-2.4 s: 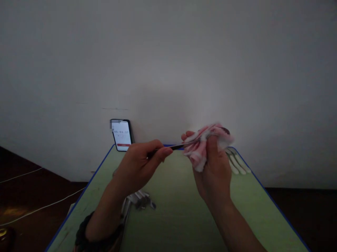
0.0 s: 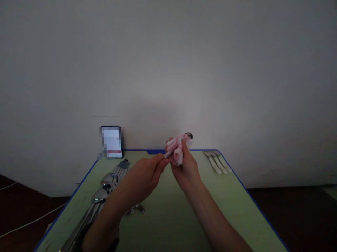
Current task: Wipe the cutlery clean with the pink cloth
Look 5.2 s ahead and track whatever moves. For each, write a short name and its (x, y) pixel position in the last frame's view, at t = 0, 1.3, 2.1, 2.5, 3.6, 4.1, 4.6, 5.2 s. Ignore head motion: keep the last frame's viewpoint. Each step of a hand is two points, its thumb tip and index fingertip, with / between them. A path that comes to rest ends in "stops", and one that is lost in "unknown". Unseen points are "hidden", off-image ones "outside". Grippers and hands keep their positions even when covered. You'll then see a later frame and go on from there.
pink and white cloth: (177, 148) (177, 147) (179, 150) (182, 148) (192, 145) (203, 143) (179, 158) (181, 158)
long steel spoon: (174, 150) (179, 144) (181, 146) (181, 152) (184, 164) (186, 153) (186, 145) (184, 143)
left hand: (168, 160)/(164, 170) (167, 172)/(165, 184) (168, 174)/(160, 188) (169, 180)/(161, 196) (172, 186)/(163, 198) (162, 171)/(155, 183) (167, 177)/(161, 190) (169, 173)/(157, 178)
right hand: (184, 136)/(175, 138) (182, 139)/(169, 142) (187, 138)/(171, 142) (194, 136)/(175, 138) (206, 132)/(188, 132) (211, 131)/(200, 132) (183, 146)/(167, 153) (177, 153)/(168, 152)

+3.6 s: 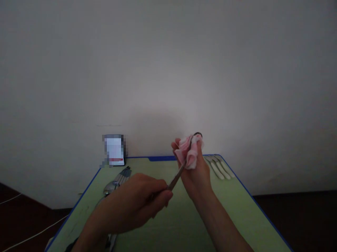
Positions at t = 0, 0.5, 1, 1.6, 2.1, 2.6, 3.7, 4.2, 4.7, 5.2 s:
pink and white cloth: (189, 150) (199, 148) (176, 163) (177, 164) (176, 167) (166, 192) (161, 198) (170, 194) (178, 192) (176, 169)
long steel spoon: (182, 169) (184, 159) (182, 151) (181, 149) (180, 145) (146, 177) (140, 189) (149, 181) (164, 182) (173, 165)
left hand: (170, 191)/(163, 204) (161, 177)/(155, 189) (166, 182)/(160, 196) (167, 178)/(156, 183) (165, 174)/(156, 178) (120, 138)/(133, 141) (97, 151)/(97, 182) (123, 148)/(131, 172) (149, 162)/(158, 166) (157, 161)/(158, 155)
right hand: (201, 138)/(185, 138) (205, 137)/(195, 138) (179, 152)/(165, 159) (173, 159)/(166, 158) (172, 162)/(168, 168) (159, 195)/(155, 199) (157, 204)/(157, 206) (164, 196)/(158, 199) (171, 193)/(168, 196) (170, 163)/(166, 166)

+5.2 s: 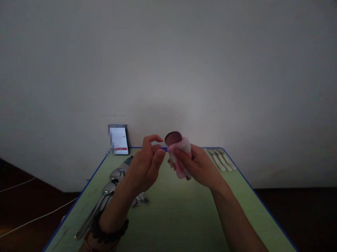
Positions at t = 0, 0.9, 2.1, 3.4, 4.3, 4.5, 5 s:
pink and white cloth: (180, 156) (196, 146) (198, 145) (195, 194) (198, 145) (184, 149) (188, 155)
long steel spoon: (178, 152) (175, 156) (175, 152) (180, 189) (184, 154) (181, 151) (164, 158)
left hand: (162, 148)/(163, 143) (165, 165)/(149, 178) (162, 158)/(155, 170) (173, 184)/(157, 194) (176, 160)/(172, 172) (178, 162)/(174, 174) (145, 162)/(145, 168)
right hand: (175, 150)/(171, 153) (190, 145)/(185, 144) (194, 143)/(187, 143) (189, 200)/(188, 198) (201, 135)/(191, 134) (191, 138)/(181, 138) (183, 155)/(177, 153)

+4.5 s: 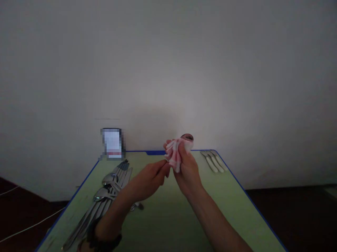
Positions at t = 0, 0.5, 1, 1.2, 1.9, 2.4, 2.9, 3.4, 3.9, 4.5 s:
pink and white cloth: (176, 152) (180, 158) (182, 164) (195, 147) (192, 145) (181, 150) (175, 153) (160, 179) (167, 174) (165, 177)
long steel spoon: (174, 153) (156, 161) (156, 168) (167, 156) (180, 162) (173, 160) (174, 156) (157, 173) (158, 170) (160, 155)
left hand: (171, 165)/(167, 177) (138, 165)/(138, 171) (135, 159)/(139, 165) (138, 151)/(142, 154) (173, 177)/(164, 190) (167, 169)/(159, 182) (164, 166)/(160, 177) (155, 156)/(147, 178) (155, 163)/(144, 178) (142, 154)/(135, 167)
right hand: (183, 141)/(174, 141) (175, 158)/(170, 156) (176, 165)/(168, 164) (192, 142)/(182, 140) (193, 139)/(185, 138) (184, 141)/(176, 144) (177, 144)/(167, 151) (155, 181)/(156, 183) (163, 176)/(165, 178) (168, 171)/(170, 151)

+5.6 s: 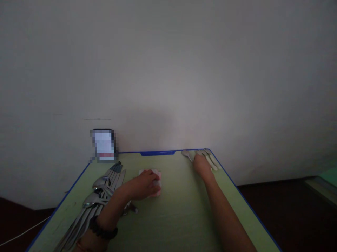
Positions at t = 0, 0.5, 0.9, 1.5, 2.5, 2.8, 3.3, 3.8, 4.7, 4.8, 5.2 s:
pink and white cloth: hidden hidden hidden (146, 179) (145, 178) (146, 178) (147, 177) (147, 177) (151, 179) (152, 180) (160, 187)
steel spoon with flat handle: hidden hidden hidden hidden (122, 191) (127, 194) (135, 163) stops
steel spoon with flat handle: hidden hidden hidden (122, 198) (129, 189) (139, 192) (142, 194) (140, 197) (128, 196) stops
right hand: (197, 161)/(195, 160) (199, 161)/(199, 159) (197, 160)/(199, 156) (150, 192)/(151, 180) (150, 189)/(152, 179) (150, 189)/(152, 179) (149, 188)/(152, 179) (149, 189)/(152, 179) (157, 187)/(157, 179) (155, 185)/(158, 181) (159, 184)/(166, 183)

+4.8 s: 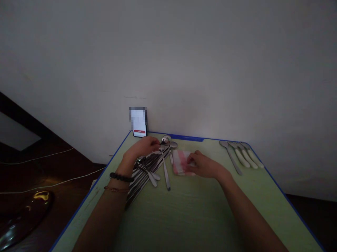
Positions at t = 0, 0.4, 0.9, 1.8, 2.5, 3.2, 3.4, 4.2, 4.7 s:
pink and white cloth: (182, 162) (190, 170) (196, 172) (200, 167) (210, 144) (205, 148) (209, 147) (198, 152) (200, 159)
long steel spoon: hidden hidden (159, 166) (155, 157) (178, 155) (183, 160) (186, 163) (184, 161) (186, 165)
left hand: (159, 146)/(159, 148) (160, 146)/(159, 148) (176, 155)/(174, 151) (159, 156)/(162, 156) (180, 155)/(180, 162) (185, 161)/(184, 166) (184, 165)/(185, 166) (184, 162)/(184, 170) (185, 166)/(183, 173)
right hand: (186, 167)/(188, 164) (189, 168)/(196, 168) (194, 167)/(196, 160) (201, 161)/(203, 157) (209, 141)/(213, 144) (210, 150)/(204, 142) (218, 148)/(213, 140) (201, 154)/(200, 147) (200, 154)/(197, 152)

